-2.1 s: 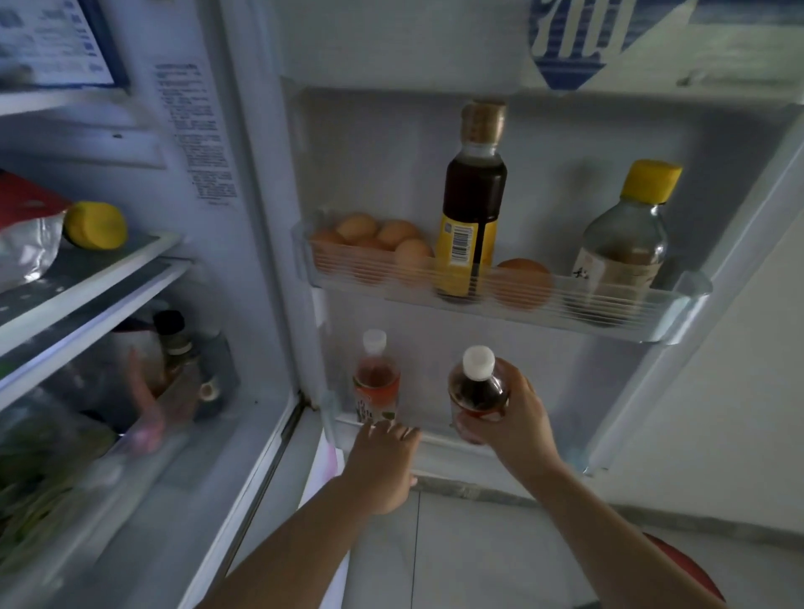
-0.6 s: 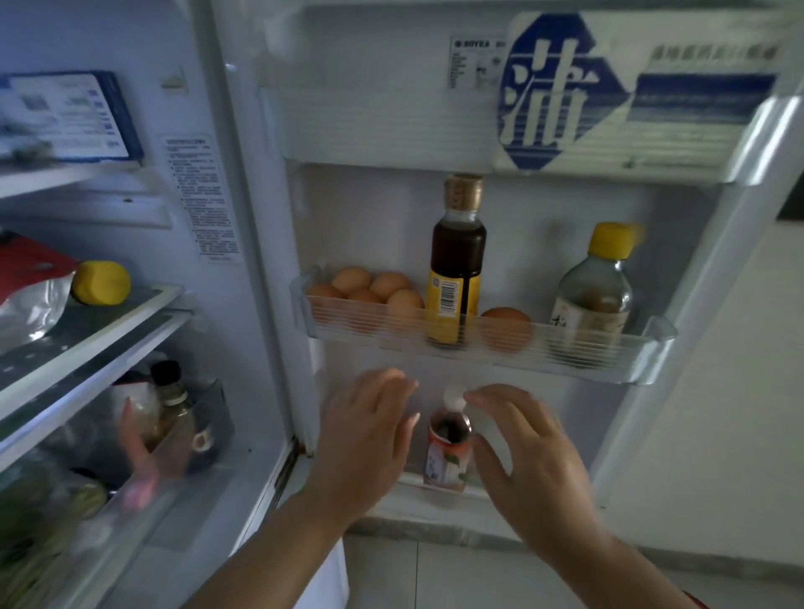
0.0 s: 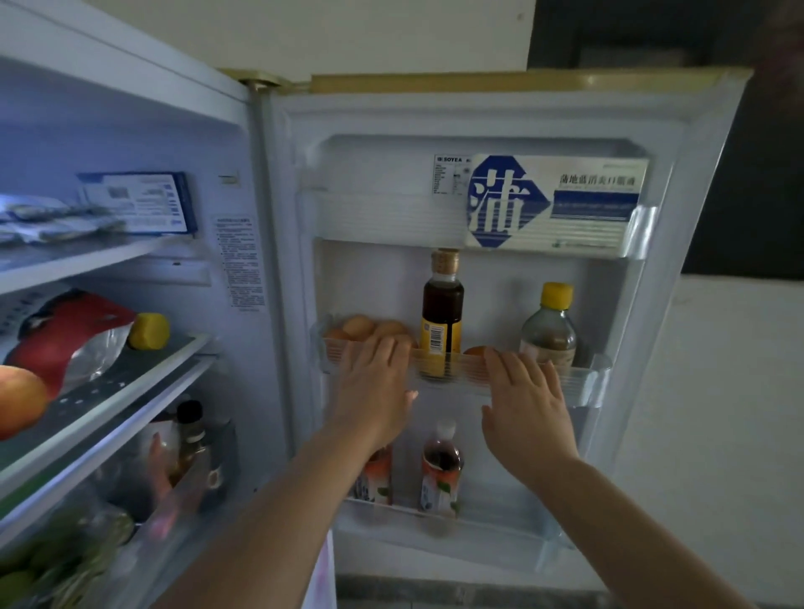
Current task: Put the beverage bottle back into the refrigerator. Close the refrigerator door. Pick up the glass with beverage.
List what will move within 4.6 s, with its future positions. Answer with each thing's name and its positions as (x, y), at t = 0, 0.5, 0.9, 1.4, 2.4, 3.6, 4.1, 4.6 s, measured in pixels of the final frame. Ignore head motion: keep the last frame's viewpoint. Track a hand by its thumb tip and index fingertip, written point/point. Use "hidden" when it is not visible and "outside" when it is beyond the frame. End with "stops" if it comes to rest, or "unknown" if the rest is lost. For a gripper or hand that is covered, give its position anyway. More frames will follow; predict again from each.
white refrigerator door: (487, 326) (515, 385) outside hidden hidden hidden hidden hidden
left hand: (421, 381)/(410, 327) (360, 431)/(354, 359) (231, 567)/(154, 431) unknown
right hand: (484, 402)/(484, 341) (443, 511)/(407, 429) outside unknown

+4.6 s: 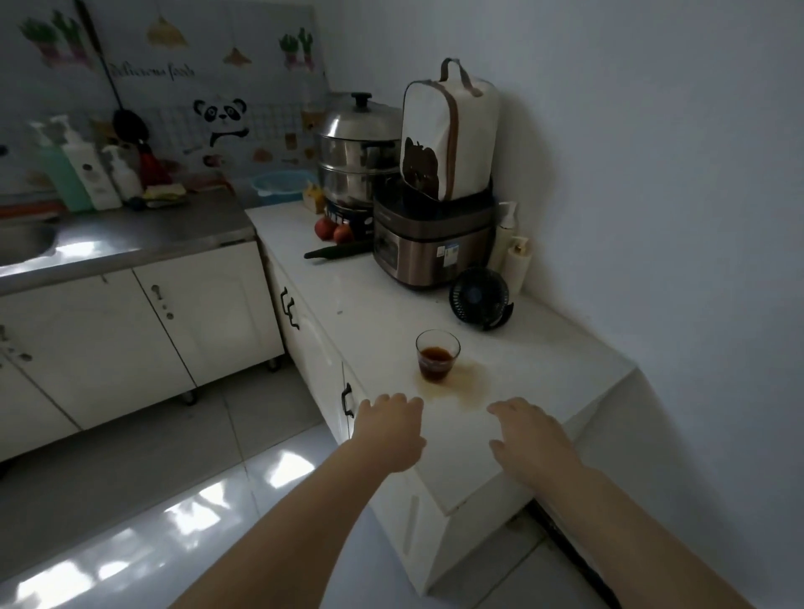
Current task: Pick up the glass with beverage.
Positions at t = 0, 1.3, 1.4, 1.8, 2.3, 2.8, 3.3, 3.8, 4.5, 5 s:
small clear drinking glass: (437, 355) (436, 343) (434, 338) (414, 309) (317, 298) (61, 326) outside outside outside outside
left hand: (425, 431)/(416, 399) (445, 358)/(415, 335) (443, 354)/(413, 330) (426, 328)/(392, 303) (333, 319)/(298, 297) (103, 348)/(54, 331) outside outside outside outside
right hand: (490, 430)/(488, 397) (434, 363)/(443, 330) (433, 358)/(442, 325) (410, 332)/(419, 298) (320, 325)/(320, 287) (78, 360)/(80, 313) outside outside outside outside

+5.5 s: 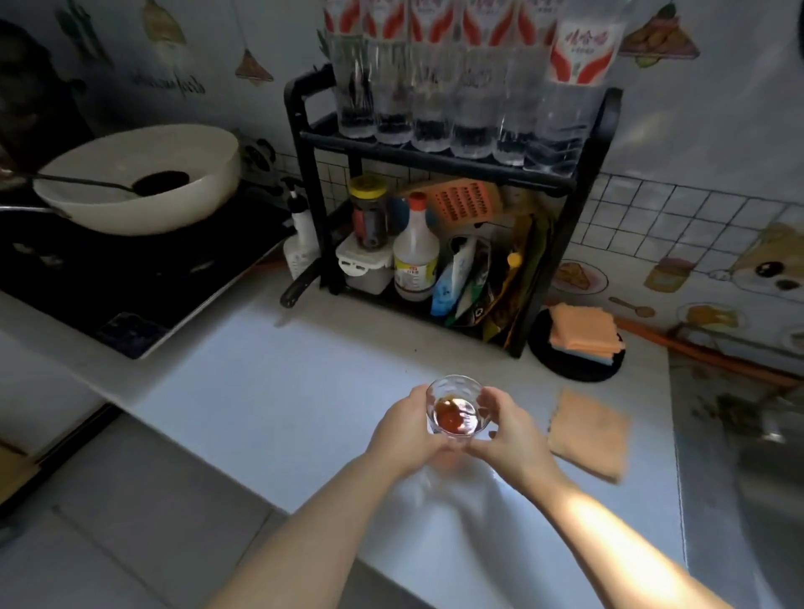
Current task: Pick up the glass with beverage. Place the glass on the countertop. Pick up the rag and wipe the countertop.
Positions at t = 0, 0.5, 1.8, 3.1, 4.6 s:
small clear drinking glass: (456, 408) (448, 405) (481, 409) (481, 409) hidden
left hand: (469, 439)/(439, 389) (461, 441)/(442, 394) (500, 429)/(500, 370) (539, 514)/(520, 485) unknown
right hand: (448, 443)/(470, 392) (445, 444)/(466, 397) (529, 465)/(558, 420) (560, 431)/(565, 405) unknown

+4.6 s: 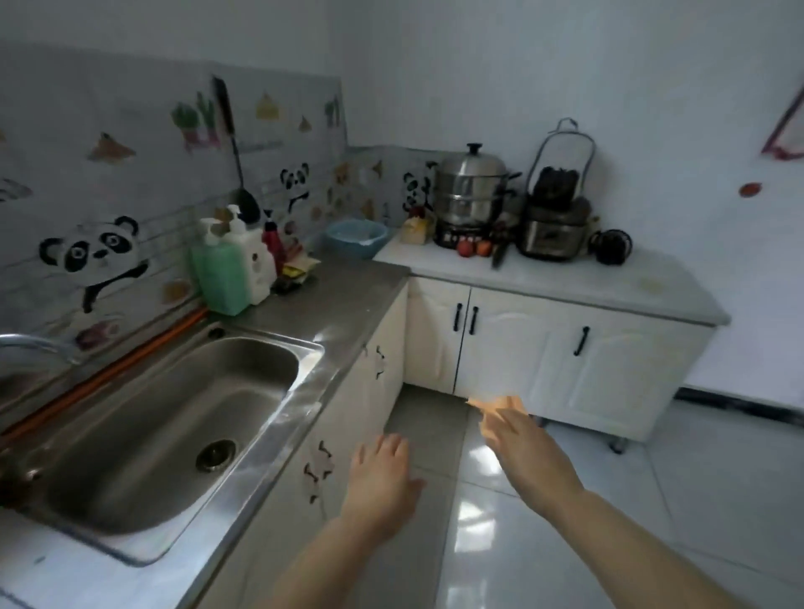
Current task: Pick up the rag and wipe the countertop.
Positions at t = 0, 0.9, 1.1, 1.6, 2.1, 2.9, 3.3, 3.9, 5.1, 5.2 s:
orange cleaning rag: (498, 409) (674, 314) (678, 292) (677, 267) (656, 264) (652, 249) (661, 249) (666, 243) (675, 237) (675, 235)
left hand: (424, 471)/(410, 433) (624, 328)/(616, 312) (630, 306)/(624, 292) (645, 283)/(638, 274) (639, 276)/(635, 273) (649, 253)/(648, 253) (651, 249)/(651, 248) (651, 245)/(646, 247) (654, 244)/(654, 243) (663, 240)/(659, 239)
right hand: (493, 441)/(470, 409) (664, 350)/(662, 326) (669, 315)/(667, 307) (672, 280)/(668, 277) (655, 278)/(651, 279) (652, 251)/(655, 250) (666, 254)/(663, 251) (679, 240)/(673, 236) (676, 226)/(676, 231) (676, 226)/(675, 230)

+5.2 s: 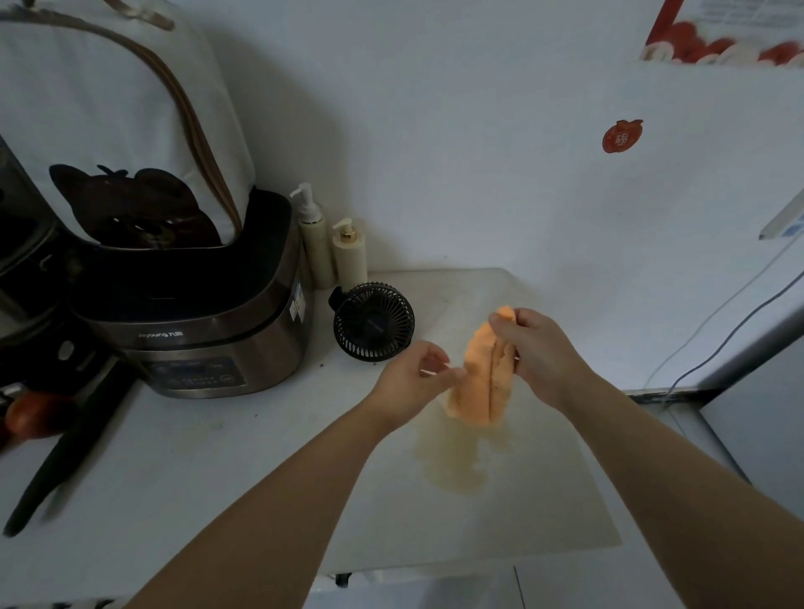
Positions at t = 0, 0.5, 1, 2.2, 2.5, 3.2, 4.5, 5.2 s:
orange cleaning rag: (484, 373) (460, 398) (458, 360) (454, 450) (455, 450) (443, 431) (477, 438) (464, 414)
left hand: (461, 368)/(451, 361) (450, 368)/(439, 354) (393, 320)/(401, 325) (447, 435)/(445, 403) (448, 440)/(439, 436) (440, 417)/(430, 398) (473, 426)/(465, 420) (462, 409)/(458, 374)
right hand: (488, 315)/(486, 329) (494, 328)/(491, 332) (520, 315)/(508, 314) (461, 443)/(456, 418) (461, 438)/(462, 424) (450, 420)/(452, 403) (484, 432)/(490, 408) (469, 413)/(472, 391)

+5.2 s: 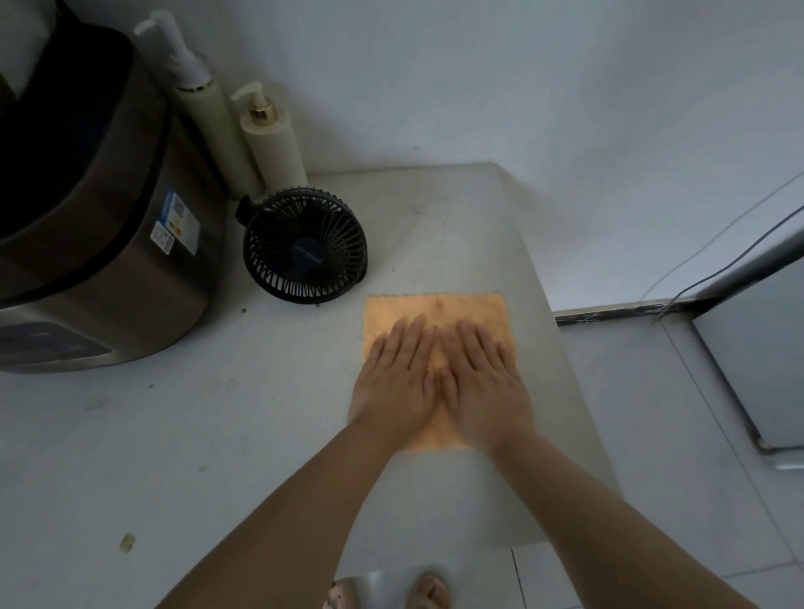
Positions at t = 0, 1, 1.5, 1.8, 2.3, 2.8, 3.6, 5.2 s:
orange cleaning rag: (437, 370) (385, 476) (394, 450) (391, 441) (409, 377) (493, 427) (271, 523) hidden
left hand: (433, 370)/(430, 318) (365, 480)/(374, 486) (347, 405)/(353, 360) (283, 454)/(278, 388) (287, 444)/(276, 400) (282, 446)/(279, 403) (76, 593)/(124, 570) unknown
right hand: (445, 367)/(450, 335) (408, 478)/(405, 470) (382, 447)/(387, 410) (349, 451)/(359, 421) (364, 382)/(376, 347) (452, 420)/(466, 385) (266, 570)/(237, 520) unknown

